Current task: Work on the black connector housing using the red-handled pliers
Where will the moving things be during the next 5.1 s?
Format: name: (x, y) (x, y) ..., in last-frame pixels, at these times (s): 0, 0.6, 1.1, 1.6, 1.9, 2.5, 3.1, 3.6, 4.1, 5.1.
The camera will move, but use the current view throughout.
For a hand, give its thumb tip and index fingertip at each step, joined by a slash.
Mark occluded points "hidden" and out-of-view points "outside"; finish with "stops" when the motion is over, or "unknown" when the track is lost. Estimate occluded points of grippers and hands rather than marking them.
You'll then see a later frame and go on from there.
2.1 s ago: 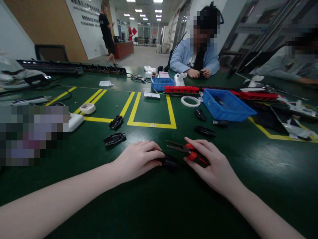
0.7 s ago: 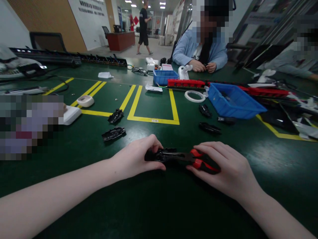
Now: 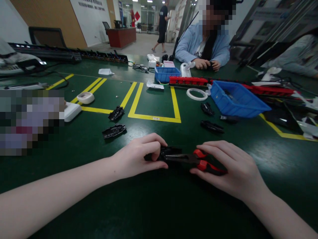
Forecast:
red-handled needle-nose pliers: (197, 159) (196, 161) (194, 162) (195, 158) (194, 159) (196, 157) (193, 163) (191, 163) (192, 163) (190, 163)
left hand: (164, 163)/(153, 161) (164, 165)/(152, 162) (165, 164)/(157, 160) (163, 162)/(163, 155) (162, 161)/(165, 158) (163, 164)/(164, 160) (161, 170)/(163, 162) (163, 171)/(163, 163) (163, 170)/(163, 162) (163, 156)/(166, 157)
right hand: (194, 166)/(197, 148) (192, 170)/(195, 152) (192, 169)/(194, 154) (193, 165)/(197, 153) (193, 164)/(196, 151) (195, 164)/(198, 148) (192, 168)/(196, 151) (191, 168)/(194, 152) (192, 167)/(195, 155) (187, 169)/(191, 156)

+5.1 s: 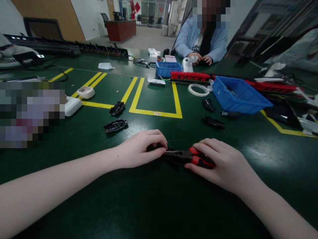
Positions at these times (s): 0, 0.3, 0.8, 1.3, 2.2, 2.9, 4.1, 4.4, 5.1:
red-handled needle-nose pliers: (191, 157) (191, 156) (192, 156) (194, 157) (194, 158) (195, 157) (196, 157) (197, 156) (198, 154)
left hand: (165, 150)/(167, 151) (165, 149)/(167, 151) (166, 151)/(167, 153) (167, 152)/(166, 154) (165, 155)/(163, 156) (166, 153)/(164, 156) (167, 153)/(165, 155) (167, 153)/(165, 156) (167, 162)/(166, 153)
right hand: (188, 162)/(192, 150) (189, 161)/(193, 149) (190, 160)/(194, 149) (192, 160)/(196, 148) (195, 158)/(198, 147) (195, 157)/(198, 146) (195, 159)/(198, 146) (195, 160)/(199, 146) (199, 157)/(200, 149)

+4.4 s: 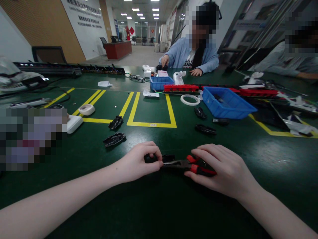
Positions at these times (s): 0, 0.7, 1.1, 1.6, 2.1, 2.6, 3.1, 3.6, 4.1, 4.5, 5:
left hand: (162, 163)/(161, 166) (163, 171)/(162, 163) (162, 170)/(166, 156) (162, 171)/(167, 158) stops
right hand: (189, 168)/(191, 154) (192, 165)/(193, 156) (189, 166)/(191, 156) (193, 164)/(192, 156) (196, 158)/(190, 156) (197, 157)/(192, 157) (194, 159)/(190, 157) stops

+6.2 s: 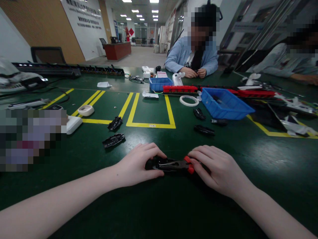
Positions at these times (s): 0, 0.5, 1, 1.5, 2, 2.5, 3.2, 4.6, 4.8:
red-handled needle-nose pliers: (188, 165) (189, 164) (194, 152) (195, 152) (199, 156) (195, 156) (193, 152) (191, 155) (193, 157)
left hand: (162, 173)/(166, 160) (162, 173)/(166, 160) (162, 172)/(166, 160) (163, 173)/(166, 160) (166, 175)/(168, 159) (164, 170)/(168, 160) (163, 172)/(168, 159) (167, 189)/(170, 158) (167, 189)/(169, 159)
right hand: (192, 158)/(188, 158) (194, 158)/(190, 156) (198, 149)/(196, 148) (197, 148)/(200, 147) (204, 154)/(199, 152) (202, 169)/(191, 163) (199, 166)/(194, 147) (202, 169)/(200, 146) (203, 171)/(200, 150)

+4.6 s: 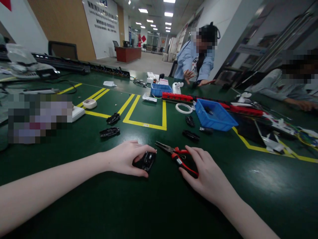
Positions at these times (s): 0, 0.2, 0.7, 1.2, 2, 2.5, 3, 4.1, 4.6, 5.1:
red-handled needle-nose pliers: (175, 153) (177, 155) (179, 153) (183, 156) (175, 173) (173, 173) (173, 176) (171, 176) (175, 176) (172, 177)
black connector housing: (146, 161) (147, 161) (146, 158) (147, 160) (145, 165) stops
left hand: (149, 176)/(156, 153) (148, 177)/(156, 153) (149, 175)/(154, 148) (148, 174)/(159, 148) (143, 181)/(160, 155) (143, 185)/(160, 157) stops
right hand: (182, 166)/(184, 146) (183, 167)/(184, 150) (179, 162)/(185, 150) (184, 163)/(186, 151) (179, 179)/(177, 163) (178, 178)/(176, 163) (175, 183)/(174, 167) (173, 183)/(173, 170) (178, 185)/(176, 171) (174, 183)/(174, 170)

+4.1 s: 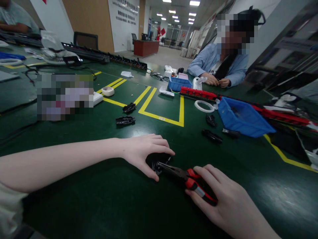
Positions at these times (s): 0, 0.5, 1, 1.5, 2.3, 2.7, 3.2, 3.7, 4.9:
left hand: (157, 181)/(176, 156) (157, 183)/(176, 156) (156, 182)/(176, 155) (157, 182)/(176, 156) (157, 182)/(176, 156) (157, 182)/(176, 156) (157, 183)/(176, 156) (157, 183)/(176, 156) (164, 224)/(195, 206)
right hand: (191, 185)/(192, 171) (196, 188)/(194, 172) (192, 185)/(192, 171) (197, 188)/(195, 172) (198, 188)/(196, 172) (194, 189)/(193, 172) (195, 189)/(194, 172) stops

